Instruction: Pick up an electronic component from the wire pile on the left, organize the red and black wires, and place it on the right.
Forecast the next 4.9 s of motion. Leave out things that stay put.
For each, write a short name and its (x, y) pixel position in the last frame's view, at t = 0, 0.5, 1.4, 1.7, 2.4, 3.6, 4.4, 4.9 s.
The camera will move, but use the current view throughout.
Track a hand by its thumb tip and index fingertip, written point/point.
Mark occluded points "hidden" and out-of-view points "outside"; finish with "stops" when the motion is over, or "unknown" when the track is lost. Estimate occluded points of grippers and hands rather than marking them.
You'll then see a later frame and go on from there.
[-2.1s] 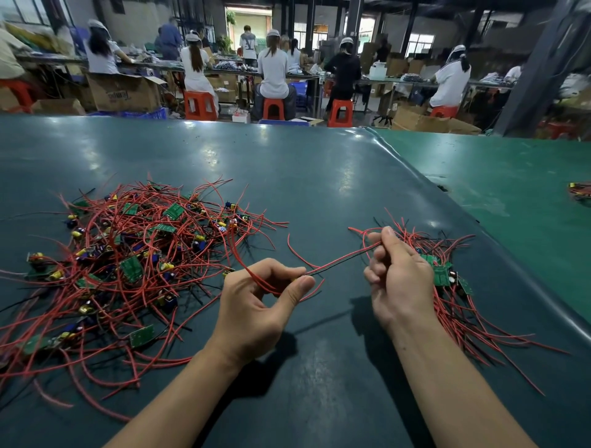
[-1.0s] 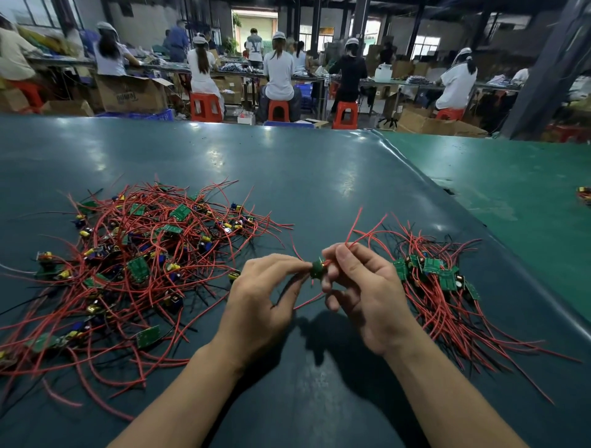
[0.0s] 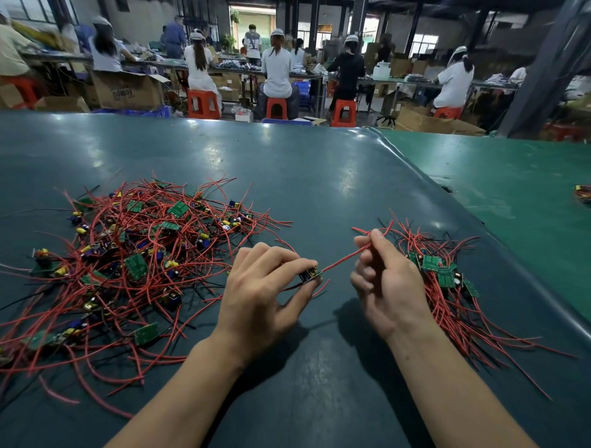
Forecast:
small green circuit board with red and black wires: (311, 274) (312, 283) (304, 274) (306, 277) (319, 248) (386, 274) stops
small green circuit board with red and black wires: (232, 272) (232, 272) hidden hidden hidden (303, 258) (306, 265) (293, 266)
left hand: (315, 275)/(310, 263) (318, 281)/(315, 268) (309, 274)/(304, 262) (312, 275)/(307, 263) (296, 267)/(302, 236) (300, 266)/(296, 262) (296, 261)/(299, 260) (289, 258)/(279, 257)
right hand: (369, 231)/(359, 244) (375, 235)/(384, 254) (327, 253)/(312, 260) (389, 224)/(374, 233) (325, 248)/(313, 273) (311, 258)/(292, 258) (309, 262)/(314, 260) (338, 242)/(343, 242)

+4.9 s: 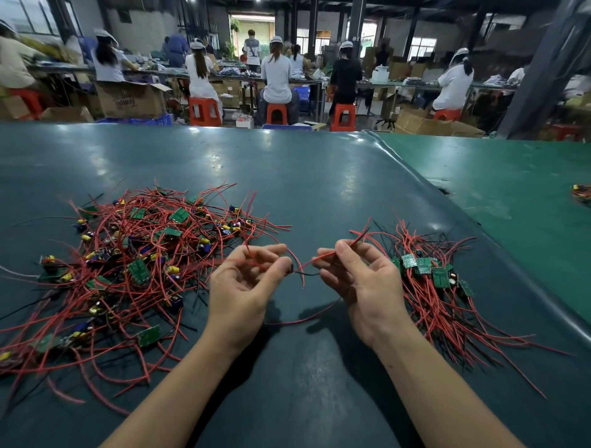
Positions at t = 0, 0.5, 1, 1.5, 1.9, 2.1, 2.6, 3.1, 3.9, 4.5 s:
small green circuit board with red and black wires: (289, 268) (293, 274) (300, 279) (301, 279) (306, 280) (307, 282) (260, 251) (296, 263) (300, 270) (285, 258)
left hand: (285, 261)/(275, 260) (305, 282)/(297, 266) (309, 284)/(299, 276) (309, 288)/(304, 276) (313, 286)/(304, 278) (315, 287)/(306, 279) (270, 258)/(260, 239) (287, 278)/(290, 255) (296, 275)/(294, 255) (280, 267)/(279, 252)
right hand: (332, 244)/(337, 244) (305, 263)/(297, 273) (359, 237)/(362, 247) (307, 269)/(296, 272) (351, 241)/(349, 249) (371, 234)/(370, 242) (285, 285)/(289, 245) (302, 257)/(292, 254) (354, 236)/(363, 246) (293, 274)/(279, 278)

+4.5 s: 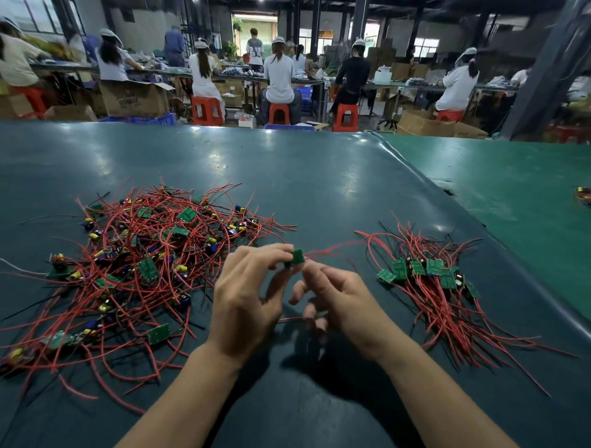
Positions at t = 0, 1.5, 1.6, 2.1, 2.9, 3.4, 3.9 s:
small green circuit board with red and black wires: (295, 258) (321, 261) (320, 260) (329, 255) (294, 261) (312, 279) (303, 269)
left hand: (290, 267)/(289, 252) (311, 275)/(298, 284) (315, 276)/(307, 282) (302, 263)/(255, 253) (310, 273)/(301, 263) (320, 296)/(318, 283) (316, 283)/(307, 276)
right hand: (304, 274)/(288, 277) (329, 264)/(325, 257) (329, 265)/(334, 256) (334, 258)/(327, 246) (317, 262)/(331, 260) (319, 268)/(309, 272) (383, 231)/(381, 242)

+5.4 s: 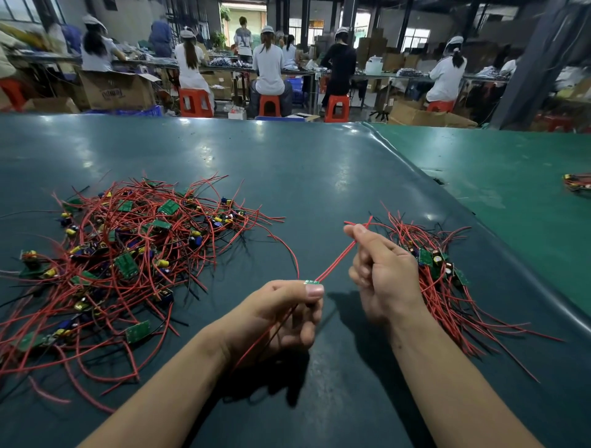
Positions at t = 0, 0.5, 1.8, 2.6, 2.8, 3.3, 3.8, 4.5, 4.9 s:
small green circuit board with red and black wires: (312, 285) (286, 276) (436, 269) stops
small green circuit board with red and black wires: (163, 265) (163, 265) hidden (196, 223) (228, 231) (299, 250) (280, 266) (298, 307) (287, 307)
left hand: (322, 293)/(319, 314) (283, 243)/(294, 308) (170, 259)/(148, 242) (210, 222)/(188, 201) (299, 271)/(298, 242) (297, 258)/(299, 267) (286, 247)/(305, 260) (317, 297)/(322, 322) (306, 294)/(310, 317)
right hand: (352, 229)/(352, 248) (293, 260)/(293, 291) (354, 234)/(346, 235) (327, 243)/(318, 247) (303, 242)/(283, 266) (320, 247)/(311, 244) (307, 247)/(292, 255) (342, 232)/(346, 243) (354, 223)/(349, 252)

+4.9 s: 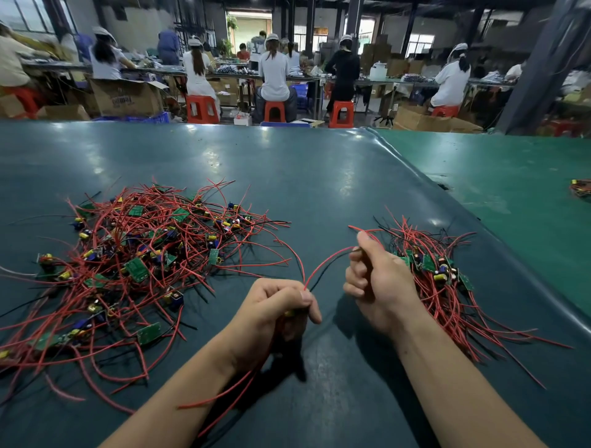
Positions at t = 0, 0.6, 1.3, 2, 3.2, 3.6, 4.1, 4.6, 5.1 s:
small green circuit board with red and black wires: (294, 310) (305, 306) (297, 277) (312, 263) (299, 266) (300, 269) (401, 240) (414, 268) (414, 268)
left hand: (313, 297)/(317, 320) (319, 285)/(323, 318) (292, 259)/(317, 258) (311, 276)/(312, 256) (298, 275)/(297, 279) (300, 254)/(313, 262) (282, 244)/(279, 288) (207, 269)/(186, 250) (232, 261)/(219, 254)
right hand: (360, 229)/(354, 257) (335, 240)/(323, 255) (322, 254)/(316, 257) (333, 242)/(313, 244) (398, 232)/(387, 238) (284, 284)/(281, 266) (388, 227)/(373, 246) (362, 235)/(342, 258) (333, 240)/(323, 265)

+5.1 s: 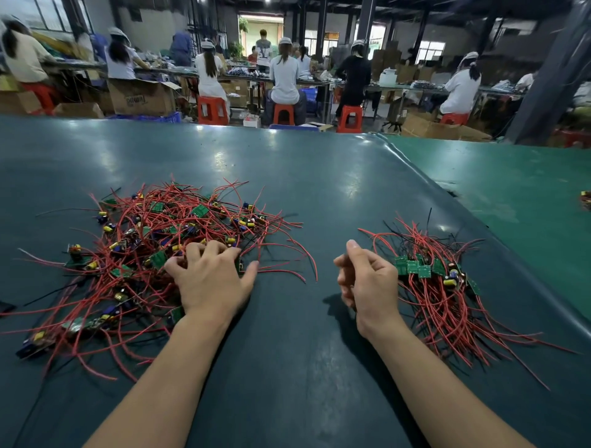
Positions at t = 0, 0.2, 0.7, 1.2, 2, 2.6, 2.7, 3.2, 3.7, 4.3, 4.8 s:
small green circuit board with red and black wires: (238, 264) (256, 261) (299, 254) (321, 262) (323, 269) (295, 247) (290, 252) (319, 288) (322, 300) (319, 268) (442, 227)
left hand: (250, 258)/(237, 251) (238, 246)/(234, 243) (296, 256)/(293, 253) (316, 269)/(316, 257) (330, 280)/(324, 278) (287, 244)/(294, 242) (287, 239)/(297, 243) (326, 265)/(329, 286) (337, 287)/(313, 301) (319, 260)/(325, 270) (260, 231)/(270, 240)
right hand: (348, 241)/(338, 265) (345, 244)/(337, 266) (297, 283)/(292, 262) (329, 255)/(323, 262) (371, 243)/(363, 249) (386, 233)/(381, 239) (370, 235)/(364, 239) (319, 264)/(311, 289) (375, 237)/(366, 250) (308, 278)/(305, 292) (413, 222)/(403, 227)

